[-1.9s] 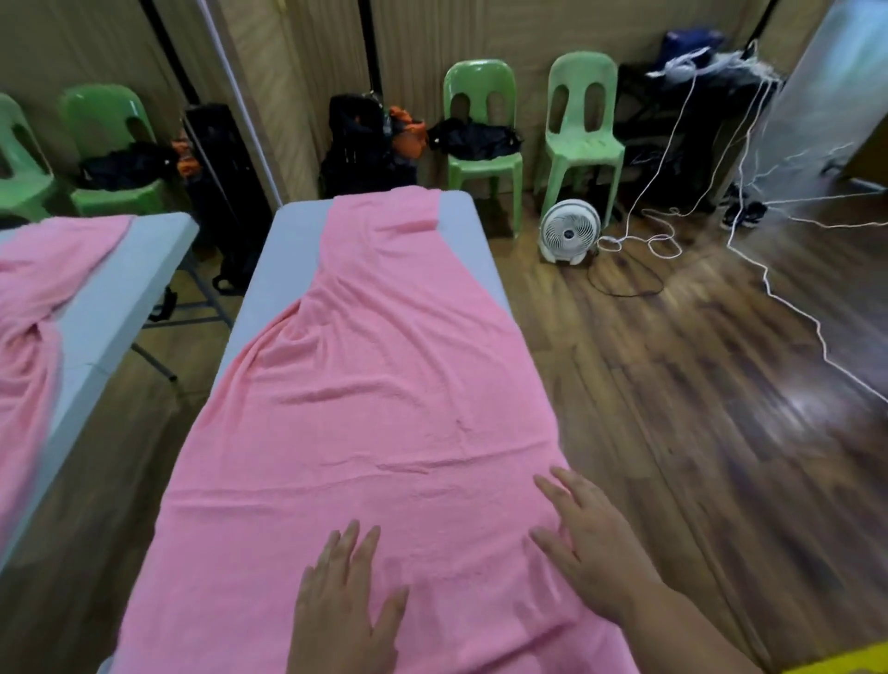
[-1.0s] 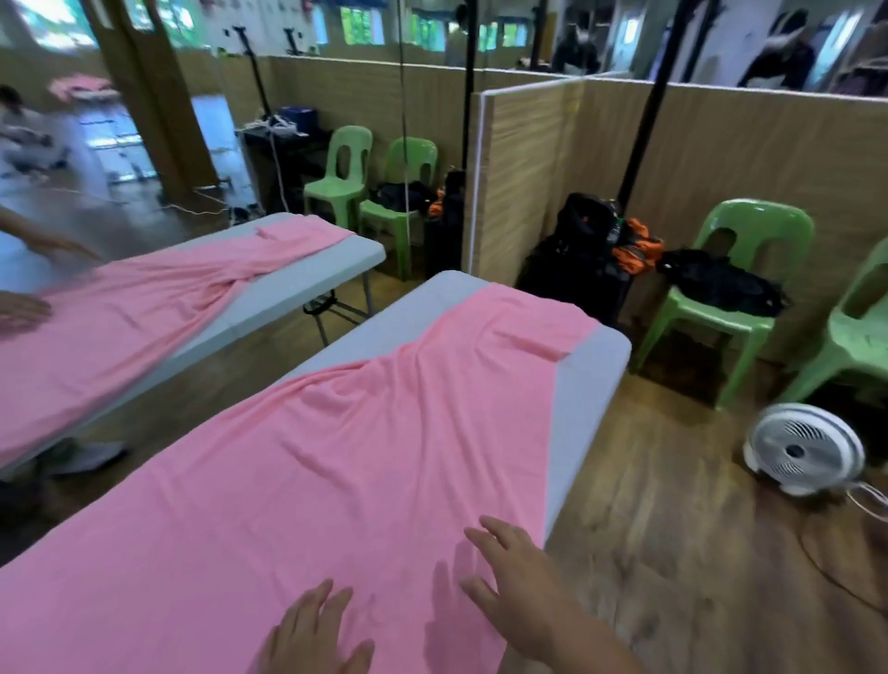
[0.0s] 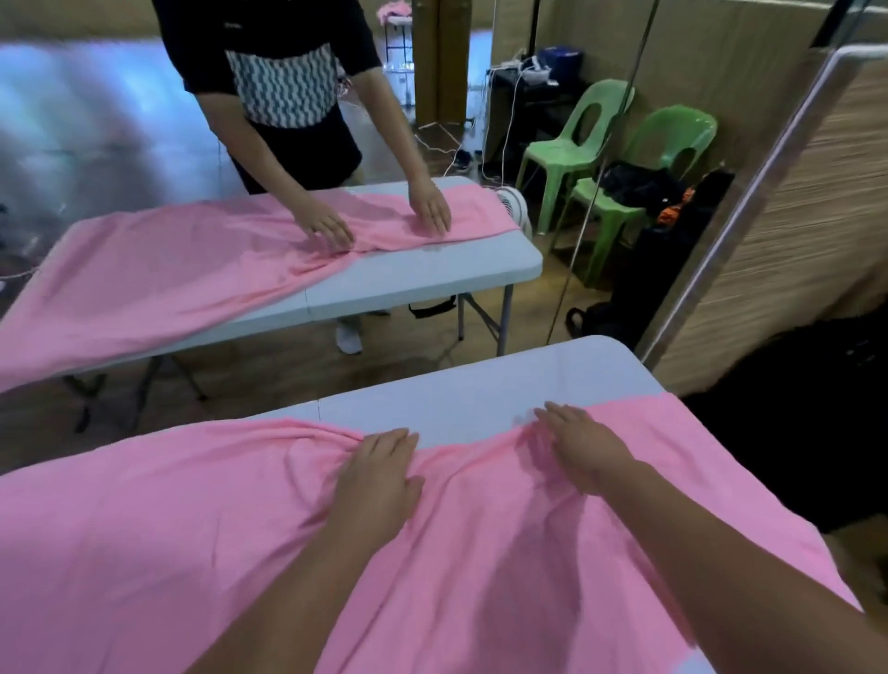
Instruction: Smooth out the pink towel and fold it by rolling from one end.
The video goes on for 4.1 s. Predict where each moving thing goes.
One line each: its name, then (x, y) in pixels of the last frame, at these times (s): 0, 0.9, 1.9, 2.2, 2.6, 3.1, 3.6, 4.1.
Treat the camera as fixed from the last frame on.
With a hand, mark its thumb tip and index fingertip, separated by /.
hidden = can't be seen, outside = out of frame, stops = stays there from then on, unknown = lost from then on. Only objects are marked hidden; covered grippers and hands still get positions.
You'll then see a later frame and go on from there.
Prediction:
pink towel: (354, 556) (413, 582) (446, 507) (460, 495) (445, 474) (404, 506) (382, 578) (397, 595)
left hand: (418, 475)/(416, 438) (457, 462)/(454, 462) (429, 391)/(425, 391) (421, 375)/(418, 374) (420, 331)/(414, 320) (618, 648)/(601, 570) outside outside
right hand: (553, 437)/(540, 406) (470, 476)/(476, 473) (672, 404)/(689, 394) (685, 354)/(667, 361) (642, 284)/(645, 273) (684, 488)/(699, 455) (828, 592)/(804, 531) outside

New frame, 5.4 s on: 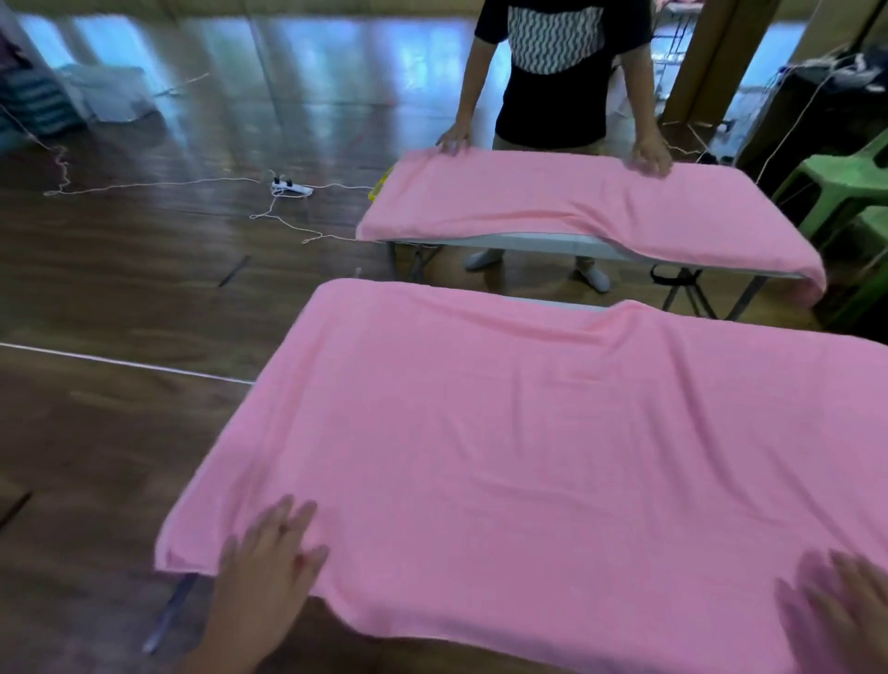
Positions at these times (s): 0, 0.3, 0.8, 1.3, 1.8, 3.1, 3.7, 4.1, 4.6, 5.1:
pink towel: (583, 466) (499, 426) (446, 376) (440, 387) (421, 352) (465, 373) (473, 363) (468, 357) (487, 368) (493, 355)
left hand: (317, 546)/(308, 524) (291, 459)/(296, 426) (290, 396)/(309, 367) (299, 329)/(330, 315) (274, 348)/(306, 353) (348, 311)/(376, 320) (376, 302)/(396, 311) (376, 279)/(380, 289) (389, 294)/(409, 307) (425, 289)/(438, 294)

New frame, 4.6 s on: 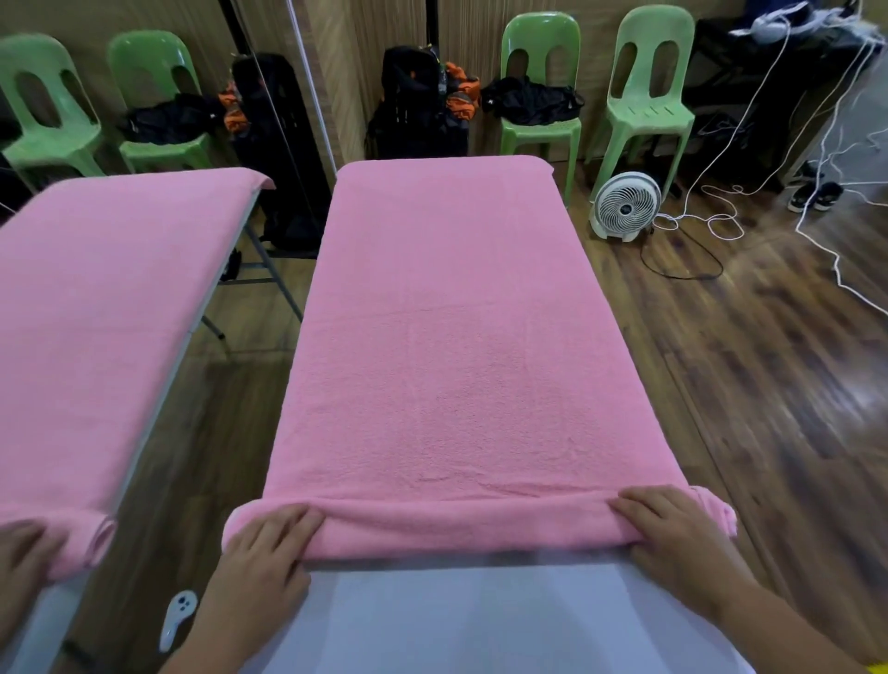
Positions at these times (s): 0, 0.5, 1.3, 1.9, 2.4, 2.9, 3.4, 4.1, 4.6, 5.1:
pink towel: (458, 368) (456, 354) (457, 351) (457, 372) (460, 375) (461, 371) (463, 380) (465, 395) (469, 411) (472, 392)
left hand: (292, 573)/(310, 534) (304, 489)/(306, 473) (309, 490)/(316, 465) (300, 504)/(312, 498) (299, 520)/(310, 512) (330, 519)/(341, 480) (330, 480)/(333, 455) (322, 453)/(324, 446) (334, 497)/(337, 487) (337, 474)/(345, 452)
right hand: (644, 554)/(618, 524) (640, 476)/(626, 459) (628, 466)/(623, 454) (634, 481)/(625, 484) (640, 515)/(628, 502) (606, 513)/(588, 472) (598, 463)/(586, 444) (601, 446)/(593, 430) (608, 479)/(605, 476) (604, 492)/(583, 451)

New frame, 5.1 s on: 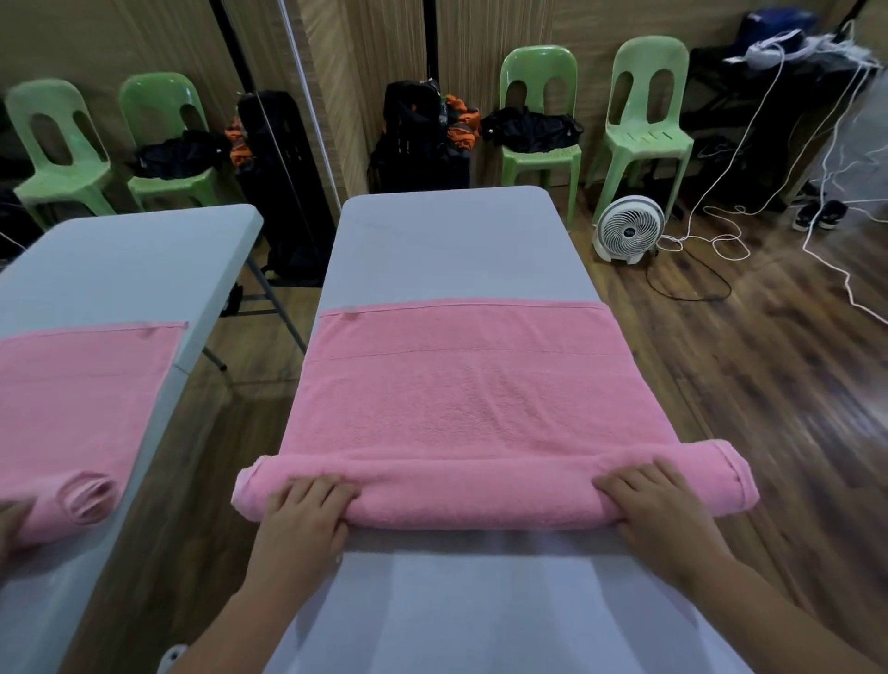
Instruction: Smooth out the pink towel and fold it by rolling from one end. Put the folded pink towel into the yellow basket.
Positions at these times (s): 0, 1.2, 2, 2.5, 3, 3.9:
pink towel: (481, 438) (481, 490) (487, 482) (479, 446) (494, 552) (482, 516)
left hand: (337, 534)/(346, 506) (340, 501)/(343, 477) (344, 474)/(343, 448) (384, 526)/(365, 483) (477, 598)/(496, 566) (418, 537)/(450, 441)
right hand: (630, 549)/(604, 502) (611, 481)/(599, 470) (597, 457)/(590, 434) (557, 524)/(572, 474) (474, 630)/(491, 503) (550, 547)/(517, 446)

